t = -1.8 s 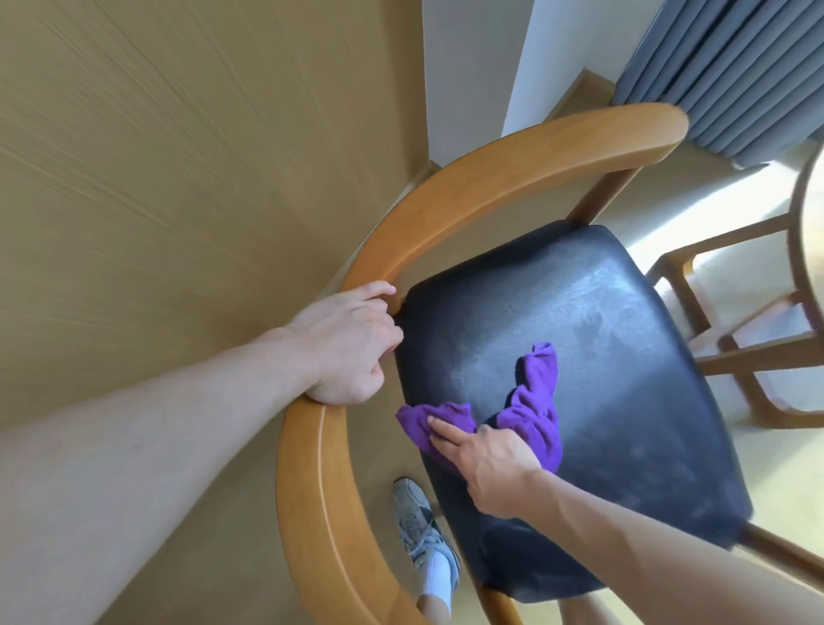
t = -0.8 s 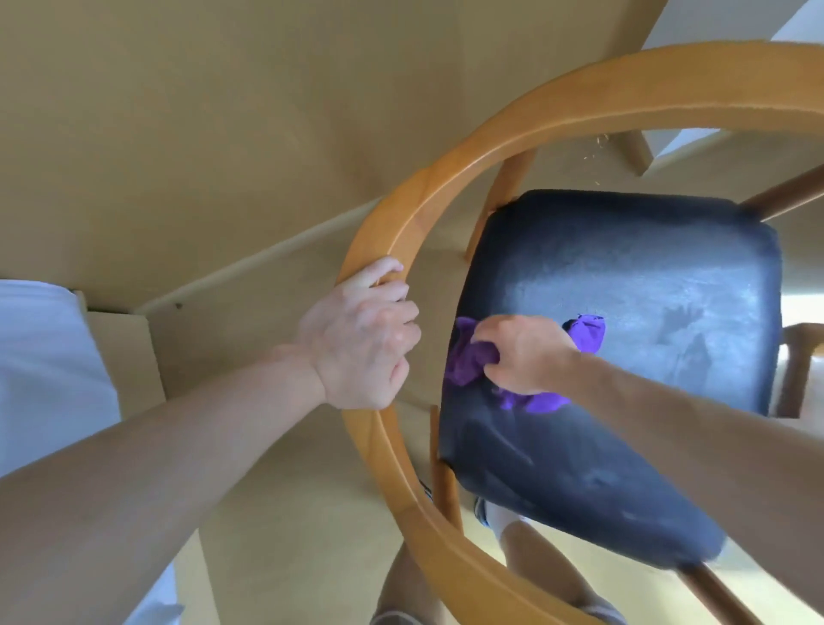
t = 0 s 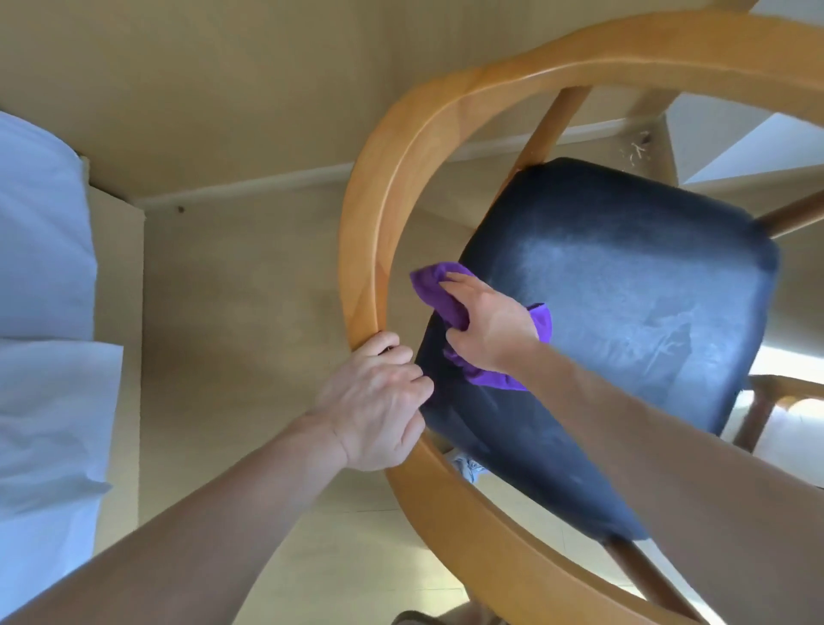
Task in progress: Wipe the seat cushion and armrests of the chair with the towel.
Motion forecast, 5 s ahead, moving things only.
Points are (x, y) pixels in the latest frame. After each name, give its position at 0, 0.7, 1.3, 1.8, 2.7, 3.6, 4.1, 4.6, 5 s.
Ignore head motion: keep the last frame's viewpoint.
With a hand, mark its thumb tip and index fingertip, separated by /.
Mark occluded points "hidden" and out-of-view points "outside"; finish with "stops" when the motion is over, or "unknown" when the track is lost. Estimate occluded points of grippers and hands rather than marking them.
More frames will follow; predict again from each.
purple towel: (479, 329) (514, 398) (575, 417) (547, 411) (568, 405) (608, 443) (668, 388) (593, 377) (614, 308)
left hand: (414, 399)/(399, 411) (453, 449)/(441, 475) (471, 470)/(466, 490) (492, 469)/(475, 487) (499, 473)/(478, 492) (514, 476)/(499, 505) (601, 545)/(586, 565) (609, 548)/(591, 560) (607, 537)/(592, 557)
right hand: (454, 331)/(436, 291) (477, 404)/(455, 372) (507, 461)/(500, 461) (543, 485)/(525, 483) (538, 466)/(539, 470) (588, 528)/(543, 524) (689, 400)/(648, 395) (589, 414)/(544, 386) (587, 287)/(577, 249)

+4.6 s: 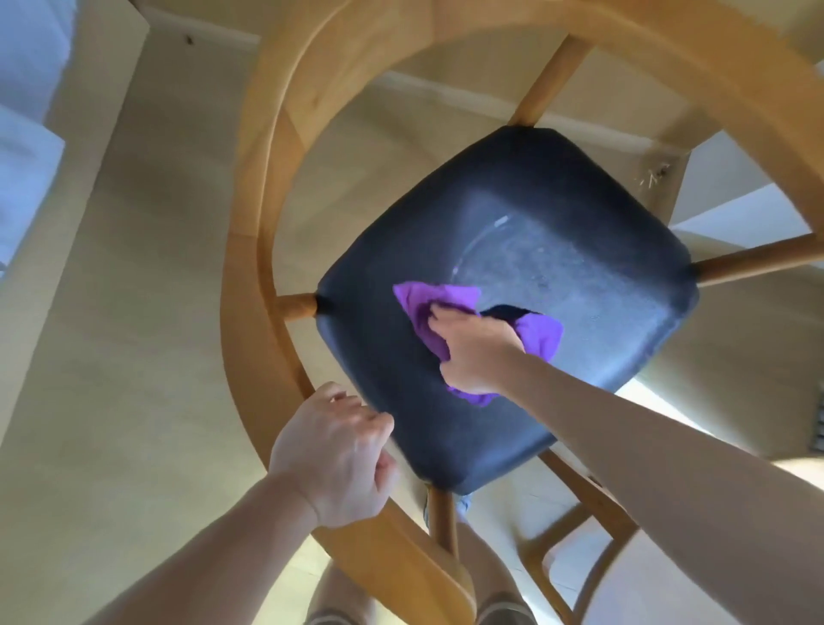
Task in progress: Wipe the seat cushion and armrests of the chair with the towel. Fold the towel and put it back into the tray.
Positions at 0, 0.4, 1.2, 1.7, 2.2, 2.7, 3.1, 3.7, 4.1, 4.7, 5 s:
purple towel: (474, 332) (525, 283) (515, 397) (501, 367) (556, 336) (541, 403) (455, 473) outside hidden hidden hidden
left hand: (392, 454)/(372, 458) (392, 442)/(371, 452) (392, 444)/(369, 454) (396, 447)/(372, 456) (390, 447)/(369, 456) (392, 450)/(371, 461) (384, 430)/(364, 452) outside unknown
right hand: (452, 361)/(430, 326) (507, 250)/(518, 215) (471, 394)/(474, 397) (476, 406)/(466, 365) (518, 350)/(548, 321) (547, 381)/(583, 339) (454, 483)/(440, 447) unknown

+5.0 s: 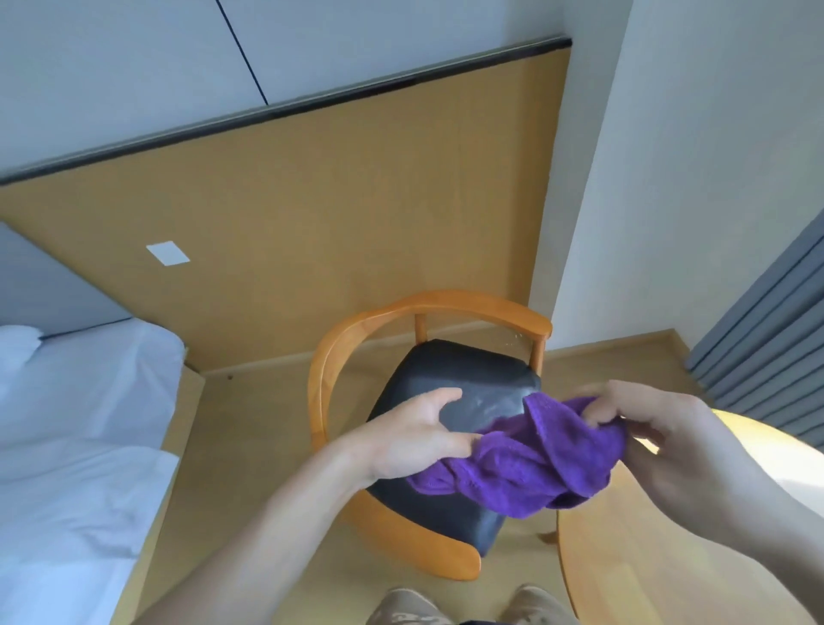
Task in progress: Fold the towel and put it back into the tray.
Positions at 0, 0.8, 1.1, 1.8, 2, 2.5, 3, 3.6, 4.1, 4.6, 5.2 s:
purple towel: (525, 457) (401, 355) (411, 379) (345, 313) (362, 237) (425, 199) (376, 339) (397, 292) (396, 258) (452, 258) (450, 168)
left hand: (496, 451)/(474, 398) (377, 334)/(408, 344) (403, 332)/(426, 335) (425, 130)/(390, 142) (439, 65)/(415, 69) outside (413, 2)/(388, 25) (356, 83)/(353, 58) (308, 129)/(333, 81) (335, 139)/(346, 109) outside
right hand: (606, 438)/(577, 435) (444, 333)/(411, 304) (435, 352)/(391, 310) (502, 277)/(504, 253) (413, 264)/(471, 280) (466, 308)/(470, 347) (459, 321)/(433, 313) (485, 305)/(495, 268) (625, 118)/(682, 1) (650, 77)/outside (779, 36)/(771, 39)

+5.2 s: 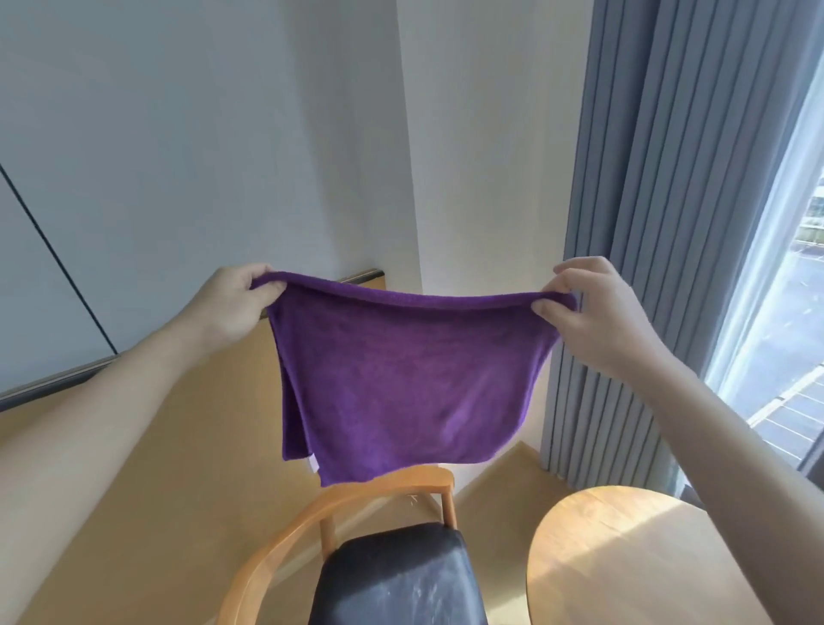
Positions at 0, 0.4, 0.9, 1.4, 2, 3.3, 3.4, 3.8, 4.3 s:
purple towel: (406, 380) (442, 379) (437, 411) (418, 409) (392, 342) (446, 491) (454, 481) (505, 398) (599, 483)
left hand: (282, 285)/(297, 295) (290, 253)/(311, 263) (409, 252)/(419, 280) (396, 290)/(419, 284) (332, 253)/(357, 238) (412, 447)/(398, 414) (421, 435)/(392, 382) (467, 363)/(469, 364) (529, 397)/(546, 410)
right hand: (535, 303)/(533, 305) (549, 224)/(536, 246) (440, 287)/(398, 272) (482, 282)/(455, 265) (478, 248)/(472, 230) (493, 438)/(497, 421) (491, 453)/(509, 411) (587, 378)/(577, 321) (671, 395)/(658, 399)

